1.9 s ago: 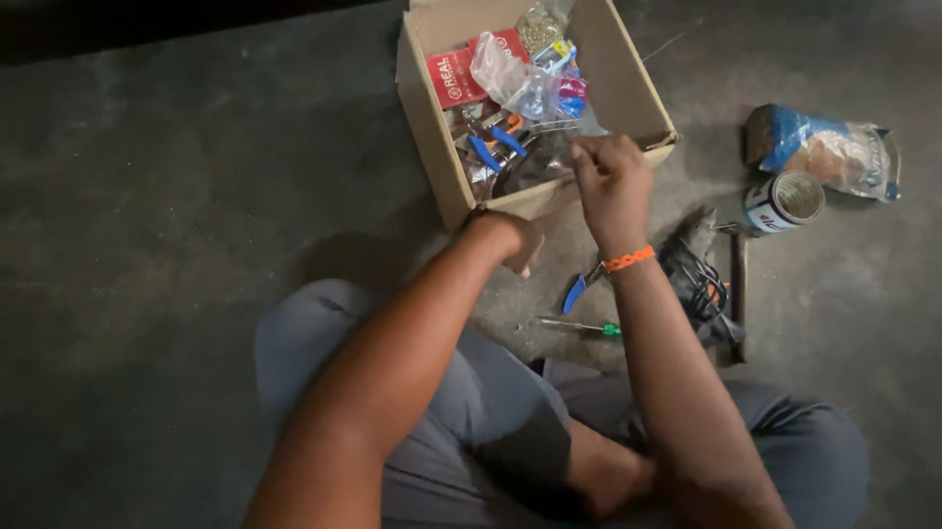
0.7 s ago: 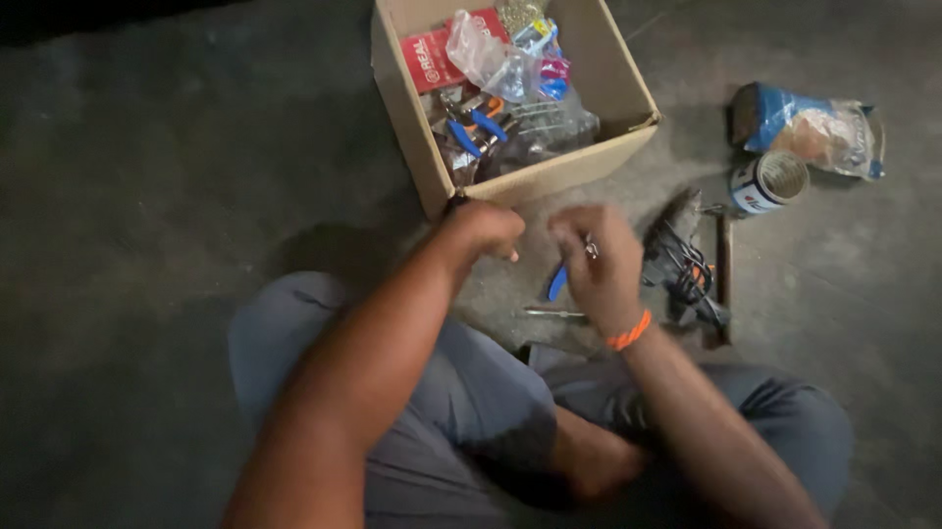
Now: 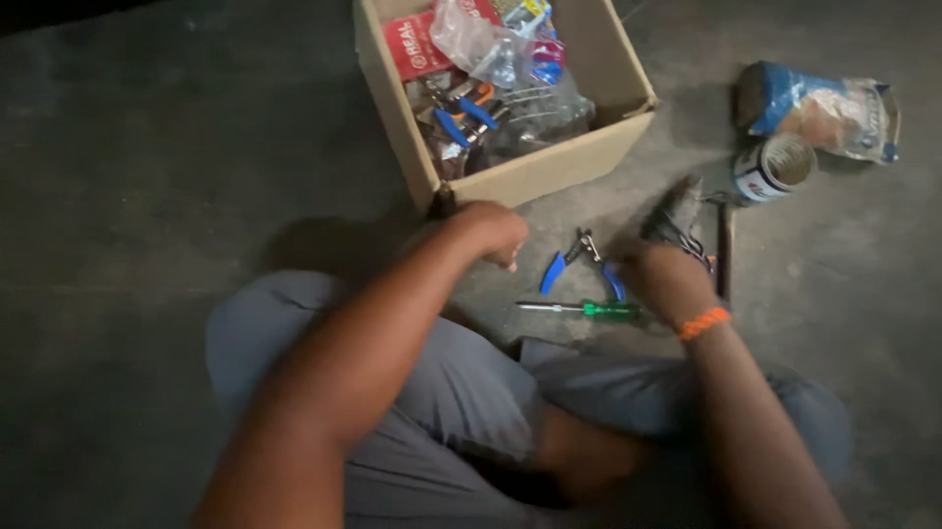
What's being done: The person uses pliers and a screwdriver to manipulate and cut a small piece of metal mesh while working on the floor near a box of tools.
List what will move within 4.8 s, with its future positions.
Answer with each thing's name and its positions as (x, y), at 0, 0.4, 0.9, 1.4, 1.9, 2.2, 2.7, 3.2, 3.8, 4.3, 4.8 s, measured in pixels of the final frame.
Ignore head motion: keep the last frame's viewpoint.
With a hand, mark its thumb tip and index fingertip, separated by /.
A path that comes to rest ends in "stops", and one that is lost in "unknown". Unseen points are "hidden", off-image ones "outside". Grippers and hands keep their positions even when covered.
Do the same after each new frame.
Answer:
blue-handled cutting pliers: (584, 253) (584, 253) (578, 254) (572, 259) (612, 217) (621, 213) (627, 203) (606, 217) (604, 220) (598, 213) (591, 210)
left hand: (509, 271)/(499, 255) (506, 275)/(496, 261) (515, 277)/(514, 262) (520, 278)/(512, 258) (575, 257)/(565, 263) (591, 267)/(589, 260) (582, 257)/(581, 209) (595, 210)/(601, 186) (597, 213)/(608, 194) (591, 204)/(601, 192) (586, 195)/(593, 178)
right hand: (616, 267)/(616, 257) (615, 269)/(617, 261) (609, 273)/(613, 262) (599, 278)/(600, 267) (621, 225)/(624, 209) (588, 239)/(639, 178) (585, 246)/(645, 184) (586, 246)/(621, 214) (573, 248)/(618, 217) (576, 245)/(617, 212) (596, 239)/(598, 226)

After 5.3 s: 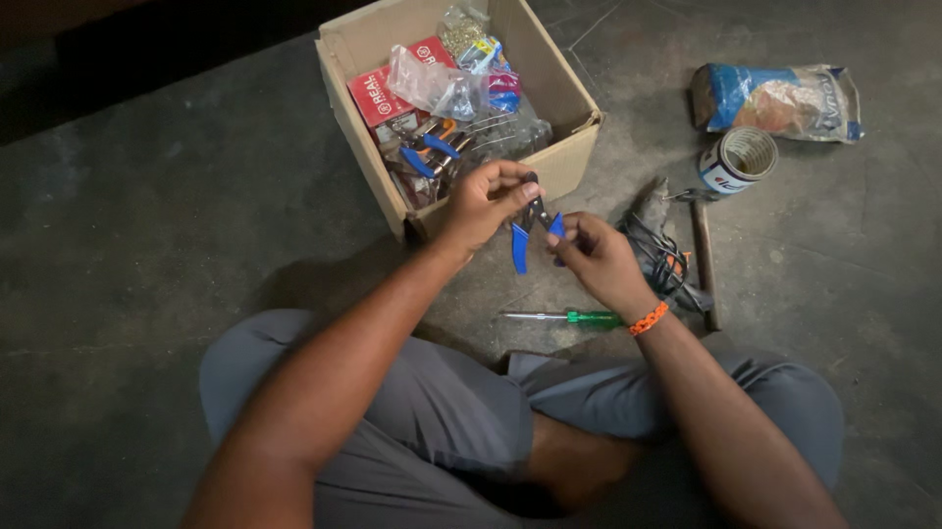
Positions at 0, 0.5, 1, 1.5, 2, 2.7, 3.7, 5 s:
blue-handled cutting pliers: (533, 217) (544, 247) (550, 245) (613, 194) (593, 202) (584, 208) (591, 218) (584, 231)
small piece of wire mesh: (492, 132) (492, 132) (505, 132) (503, 145) (530, 195) (514, 187) (536, 191) (545, 199)
left hand: (530, 189)/(532, 177) (475, 121)/(463, 139) (502, 158)/(495, 129) (492, 127)/(496, 120) (512, 171)/(512, 168) (502, 162)/(500, 161) (523, 172)/(530, 169) (523, 169)/(542, 179)
right hand: (551, 244)/(553, 234) (568, 258)/(573, 248) (577, 252)/(579, 242) (646, 205)/(642, 211) (626, 213)/(623, 206) (611, 220)/(612, 206) (590, 240)/(606, 213) (559, 255)/(562, 233)

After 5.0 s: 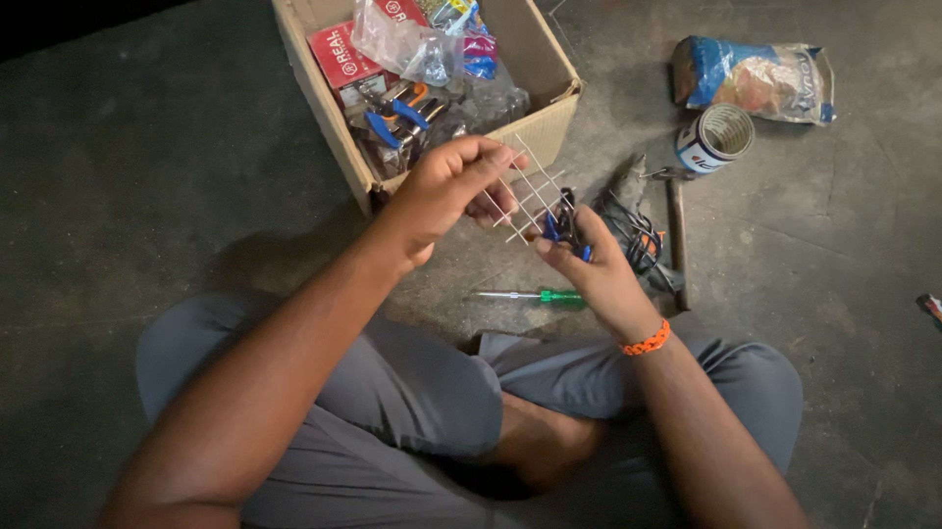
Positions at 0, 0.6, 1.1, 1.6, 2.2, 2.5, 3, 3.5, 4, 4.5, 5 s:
blue-handled cutting pliers: (567, 223) (588, 218) (596, 218) (598, 216) (584, 221) (584, 221) (584, 219) (578, 219) (573, 219) (572, 224) (572, 227)
left hand: (502, 155)/(524, 167) (512, 171)/(518, 175) (541, 213)/(551, 183) (543, 199)/(556, 182) (531, 188)/(550, 182) (532, 191)/(550, 183) (533, 190)/(551, 183) (531, 189)/(549, 184) stops
right hand: (539, 249)/(542, 225) (580, 230)/(593, 192) (589, 231)/(596, 199) (584, 219)/(597, 199) (569, 226)/(579, 214) (566, 222)/(578, 219) (564, 220)/(581, 227) (559, 220)/(573, 232) (554, 222)/(569, 234) (552, 230)/(554, 211) (551, 238)/(548, 213)

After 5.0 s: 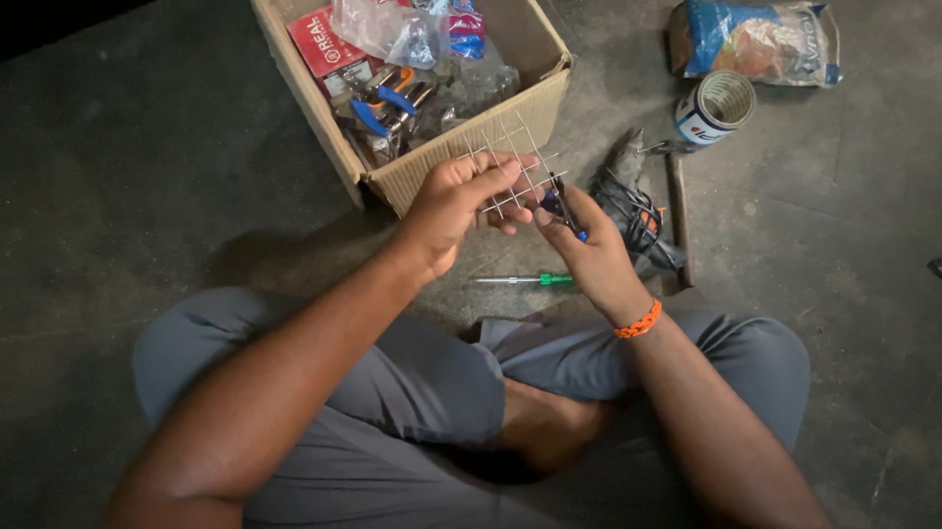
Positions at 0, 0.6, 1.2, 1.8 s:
blue-handled cutting pliers: (564, 207) (592, 224) (591, 226) (583, 212)
small piece of wire mesh: (514, 166) (547, 197) (543, 194) (540, 180)
left hand: (511, 167)/(533, 165) (539, 191)/(567, 184) (537, 192)/(564, 186) (535, 195)/(542, 164)
right hand: (542, 220)/(539, 194) (579, 227)/(591, 179) (576, 225)/(585, 204) (559, 208)/(573, 179)

